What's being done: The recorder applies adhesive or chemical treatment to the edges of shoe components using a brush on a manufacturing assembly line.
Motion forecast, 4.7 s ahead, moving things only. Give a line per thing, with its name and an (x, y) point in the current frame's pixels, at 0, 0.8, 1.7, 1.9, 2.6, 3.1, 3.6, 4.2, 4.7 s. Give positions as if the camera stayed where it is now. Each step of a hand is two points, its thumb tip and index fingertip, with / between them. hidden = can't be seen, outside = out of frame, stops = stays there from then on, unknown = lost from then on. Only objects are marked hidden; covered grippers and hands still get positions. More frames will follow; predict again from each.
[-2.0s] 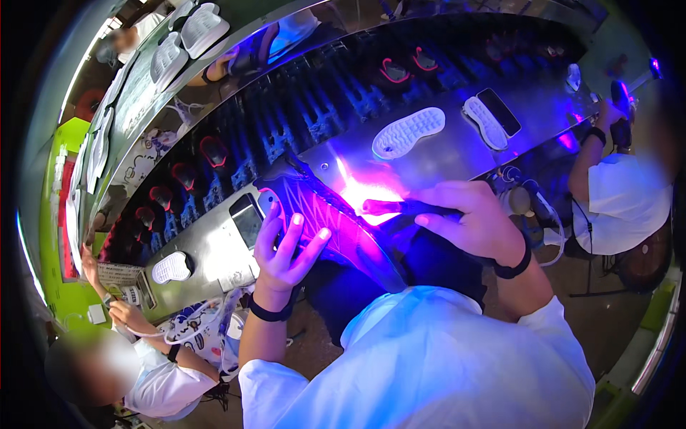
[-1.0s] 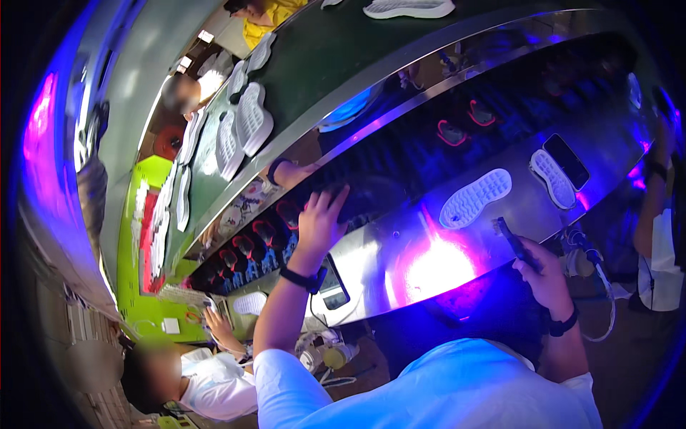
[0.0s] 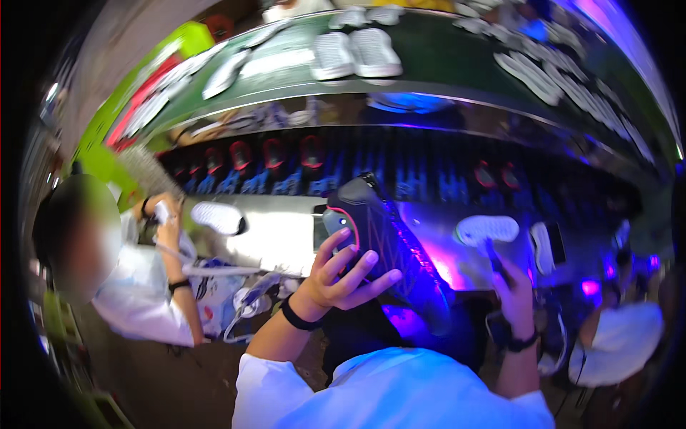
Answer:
black-handled glue brush: (496, 263) (503, 245) (498, 274) (498, 273) (469, 284) (504, 273) (497, 269) (516, 279) (517, 282)
black shoe upper with red trim: (388, 249) (555, 246) (521, 265) (503, 248) (506, 226) (361, 157) (385, 169) stops
left hand: (380, 268)/(399, 273) (436, 268)/(462, 282) (420, 278)/(430, 247) (418, 260)/(415, 241) (421, 223)/(423, 218) (354, 135)/(344, 127) (394, 220)/(396, 220) (406, 254)/(410, 257) (417, 254)/(417, 251)
right hand: (492, 277)/(495, 256) (504, 262)/(507, 237) (495, 291)/(497, 266) (495, 290)/(498, 265) (469, 299)/(471, 275) (503, 292)/(510, 269) (493, 286)/(498, 272) (519, 295)/(518, 277) (519, 298)/(516, 277)

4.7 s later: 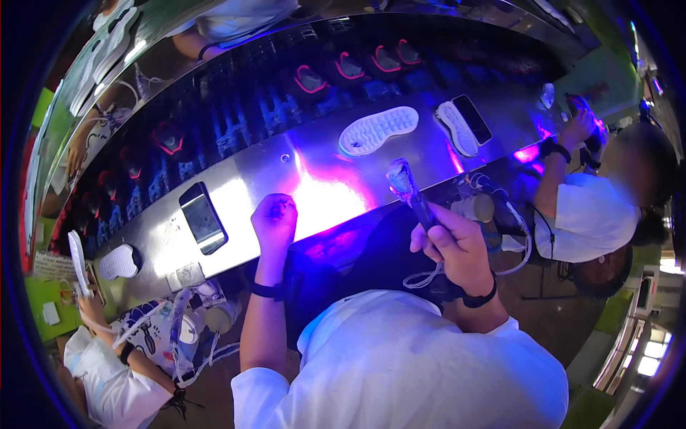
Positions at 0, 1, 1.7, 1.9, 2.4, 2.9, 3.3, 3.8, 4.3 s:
black-handled glue brush: (418, 204) (408, 214) (409, 211) (403, 215) (404, 217) (406, 215) (421, 206) (405, 218) (406, 216)
left hand: (289, 201)/(288, 199) (381, 209)/(377, 202) (384, 215)/(375, 197) (378, 213)/(372, 201) (376, 214)/(375, 210) (370, 208)/(372, 206) (337, 203)/(334, 194) (372, 210)/(373, 202) (358, 204)/(366, 201)
right hand: (427, 227)/(414, 195) (406, 240)/(406, 219) (407, 237)/(406, 213) (403, 239)/(403, 215) (405, 246)/(399, 218) (416, 244)/(401, 222) (436, 234)/(413, 214) (415, 244)/(398, 226) (419, 240)/(396, 226)

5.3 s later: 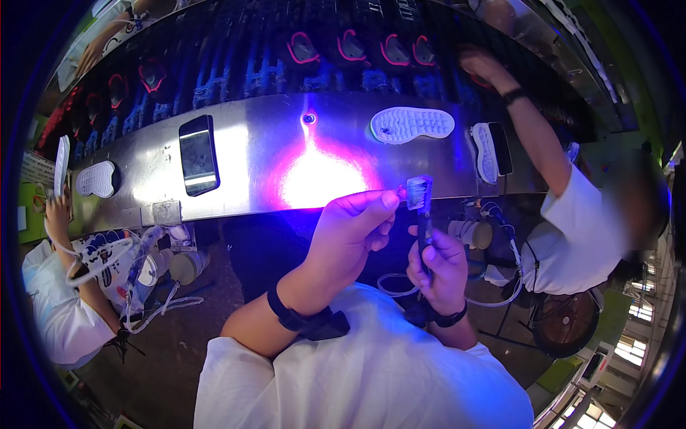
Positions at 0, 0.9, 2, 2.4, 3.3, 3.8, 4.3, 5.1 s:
black-handled glue brush: (423, 220) (433, 214) (423, 136) (417, 137) (420, 142) (420, 145) (424, 147) (434, 183)
black shoe upper with red trim: (302, 48) (302, 48) (302, 48) (302, 48) (302, 48) (257, 39) (222, 57) (222, 57)
black shoe upper with red trim: (350, 46) (350, 46) (350, 46) (350, 46) (350, 46) (350, 46) (331, 43) (376, 207)
white shoe sole: (412, 123) (412, 123) (416, 124) (419, 139) (424, 129) stops
left hand: (388, 195)/(401, 199) (360, 177)/(373, 176) (359, 136)/(348, 129) (362, 129)/(357, 137) (258, 43)/(241, 49) (240, 39)/(226, 47) (308, 19)/(294, 13) (362, 214)/(356, 171)
right hand: (430, 249)/(411, 226) (439, 245)/(421, 220) (423, 157)/(418, 146) (415, 159)/(414, 146) (423, 164)/(422, 156) (417, 163)/(417, 152) (417, 163)/(418, 154) (435, 202)/(437, 175)

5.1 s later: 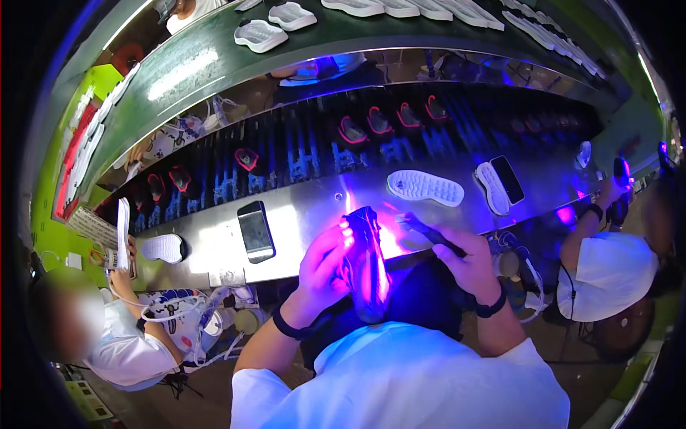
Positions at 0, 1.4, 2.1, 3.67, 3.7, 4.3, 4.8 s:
black-handled glue brush: (431, 234) (427, 261) (426, 272) (425, 258) (423, 254) (441, 260) (423, 250)
black shoe upper with red trim: (367, 263) (369, 255) (373, 265) (387, 266) (387, 264) (377, 238) (379, 262)
left hand: (364, 270)/(352, 237) (359, 259)/(375, 239) (353, 270)/(359, 239) (381, 268)/(382, 261) (382, 266)/(382, 260) (376, 230)/(369, 220) (346, 244)/(365, 251)
right hand: (435, 251)/(433, 226) (431, 275)/(425, 255) (427, 288)/(422, 271) (427, 275)/(423, 258) (425, 269)/(422, 252) (444, 276)/(442, 258) (440, 263)/(430, 240)

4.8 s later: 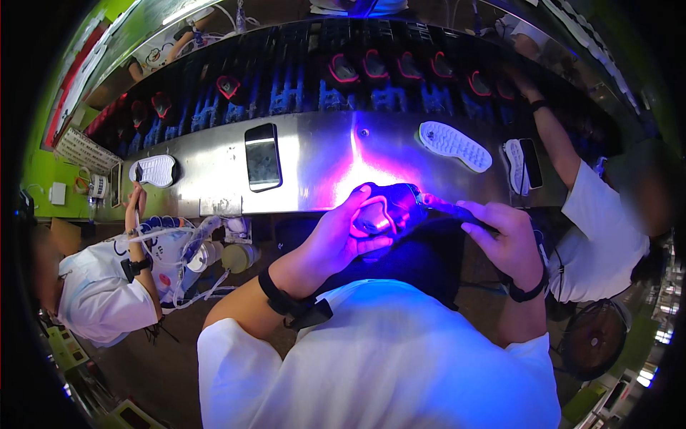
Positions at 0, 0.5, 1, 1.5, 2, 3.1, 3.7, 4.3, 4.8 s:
black-handled glue brush: (452, 211) (451, 214) (437, 202) (476, 190) (468, 183) (475, 190) (474, 199) (469, 220) (464, 242)
black shoe upper with red trim: (386, 212) (393, 219) (384, 202) (260, 80) (276, 72) stops
black shoe upper with red trim: (343, 70) (343, 70) (343, 70) (343, 70) (332, 77) (369, 125) (421, 215) (409, 204) (405, 207)
left hand: (362, 187)/(380, 199) (374, 205)/(414, 220) (369, 182)/(399, 197) (267, 67)/(259, 67) (329, 52)/(320, 55) (383, 148)/(366, 112) (412, 224)/(440, 219) (400, 214)/(426, 201) (388, 211)/(417, 184)
right hand: (467, 230)/(462, 202) (458, 232)/(456, 205) (438, 220)/(440, 193) (468, 214)/(470, 198) (463, 203)/(466, 188) (473, 204)/(475, 186) (475, 215)/(475, 187) (471, 238)/(466, 211) (464, 258)/(456, 237)

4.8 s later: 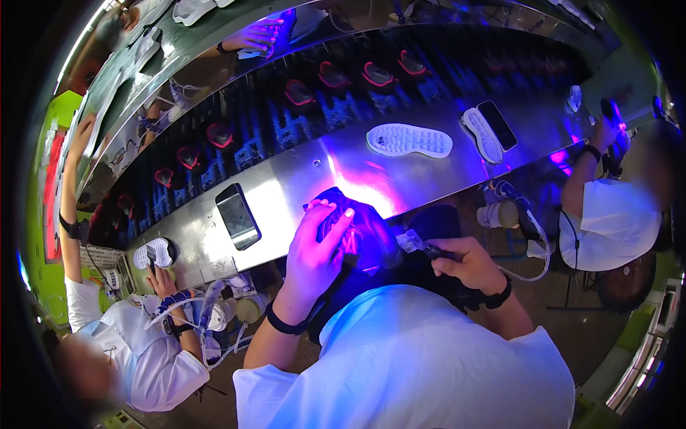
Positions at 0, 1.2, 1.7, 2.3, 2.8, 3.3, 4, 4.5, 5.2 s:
black-handled glue brush: (431, 250) (419, 212) (421, 205) (409, 219) (433, 232) (422, 217) (416, 219) (408, 206) (458, 175)
black shoe upper with red trim: (359, 233) (366, 232) (374, 226) (371, 241) (361, 206) (355, 224) (363, 234) (360, 203) (224, 137)
left hand: (340, 244)/(351, 213) (371, 267)/(363, 223) (378, 258)/(372, 213) (364, 252)/(365, 236) (364, 214)/(355, 196) (333, 212)/(352, 220) (344, 229)/(383, 245) (353, 215)/(352, 183) (224, 109)/(220, 110)
right hand: (433, 267)/(421, 246) (426, 230)/(416, 205) (430, 221)/(419, 198) (416, 234)/(408, 213) (442, 246)/(431, 225) (435, 232)/(423, 206) (420, 231)/(412, 207) (412, 226)/(410, 197) (458, 199)/(460, 178)

